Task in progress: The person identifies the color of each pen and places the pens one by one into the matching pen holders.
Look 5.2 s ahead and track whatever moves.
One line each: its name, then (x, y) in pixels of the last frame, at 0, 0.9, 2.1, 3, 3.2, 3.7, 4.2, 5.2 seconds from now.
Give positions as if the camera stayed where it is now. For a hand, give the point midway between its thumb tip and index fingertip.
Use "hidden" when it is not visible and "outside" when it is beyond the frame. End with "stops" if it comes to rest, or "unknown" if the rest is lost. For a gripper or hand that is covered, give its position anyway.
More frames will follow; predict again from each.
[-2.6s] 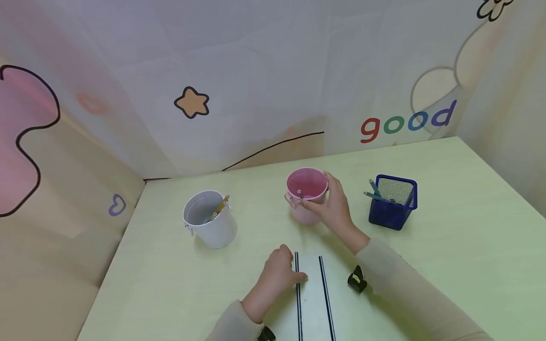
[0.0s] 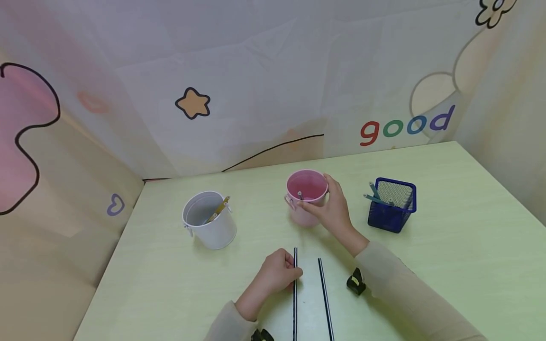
dark blue striped pencil: (295, 296) (299, 296) (296, 284) (283, 248) (279, 238) (270, 224) (264, 219) (268, 207)
left hand: (298, 263) (301, 263) (296, 246) (277, 227) (273, 224) (264, 218) (261, 217) (266, 207)

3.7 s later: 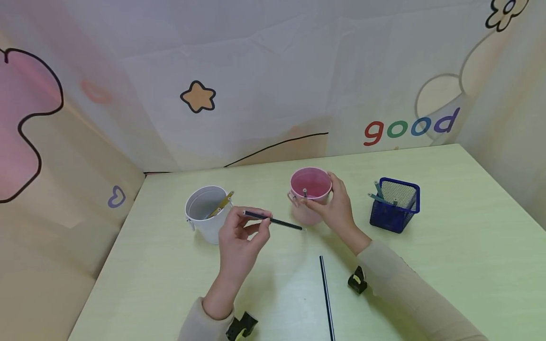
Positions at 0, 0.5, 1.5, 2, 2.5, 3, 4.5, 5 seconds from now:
dark blue striped pencil: (275, 221) (269, 215) (273, 204) (281, 197) (290, 192) (295, 192) (305, 195) (306, 197)
left hand: (268, 215) (265, 213) (270, 204) (279, 196) (285, 189) (291, 188) (304, 192) (305, 193)

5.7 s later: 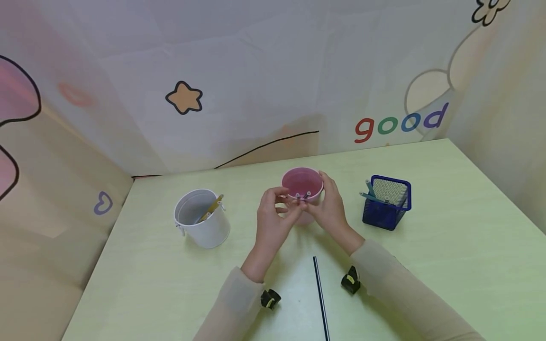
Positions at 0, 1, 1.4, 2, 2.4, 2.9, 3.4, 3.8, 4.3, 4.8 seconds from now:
left hand: (298, 196) (301, 209) (306, 221) (310, 235) (315, 246) (320, 256) (321, 264) (321, 265) (316, 266) (317, 267)

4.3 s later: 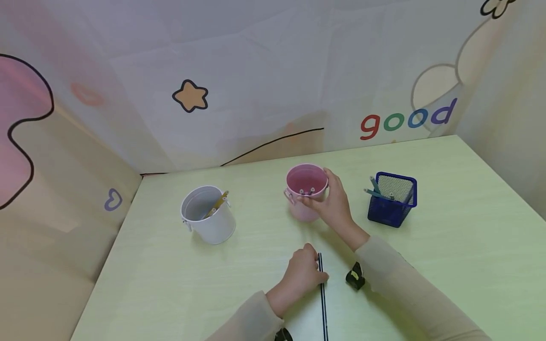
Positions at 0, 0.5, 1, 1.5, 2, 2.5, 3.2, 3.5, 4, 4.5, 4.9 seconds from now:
dark blue striped pencil: (323, 298) (321, 298) (318, 298) (318, 299) (315, 297) (316, 296) (315, 295) (313, 294) (308, 287) (303, 268) (298, 254)
left hand: (321, 263) (321, 263) (321, 265) (321, 265) (318, 263) (319, 260) (320, 260) (318, 258) (310, 246) (301, 233) (294, 225)

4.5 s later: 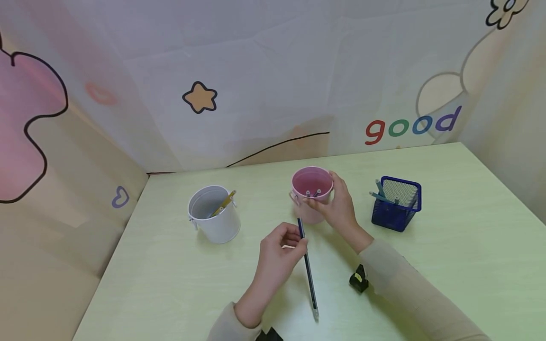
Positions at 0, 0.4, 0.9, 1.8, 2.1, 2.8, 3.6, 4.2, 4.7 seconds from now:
dark blue striped pencil: (308, 268) (304, 253) (295, 237) (270, 213) (255, 199) (260, 189) (275, 186) (287, 188) (291, 189)
left hand: (306, 233) (299, 226) (288, 220) (257, 203) (245, 193) (248, 185) (266, 181) (276, 180) (281, 182)

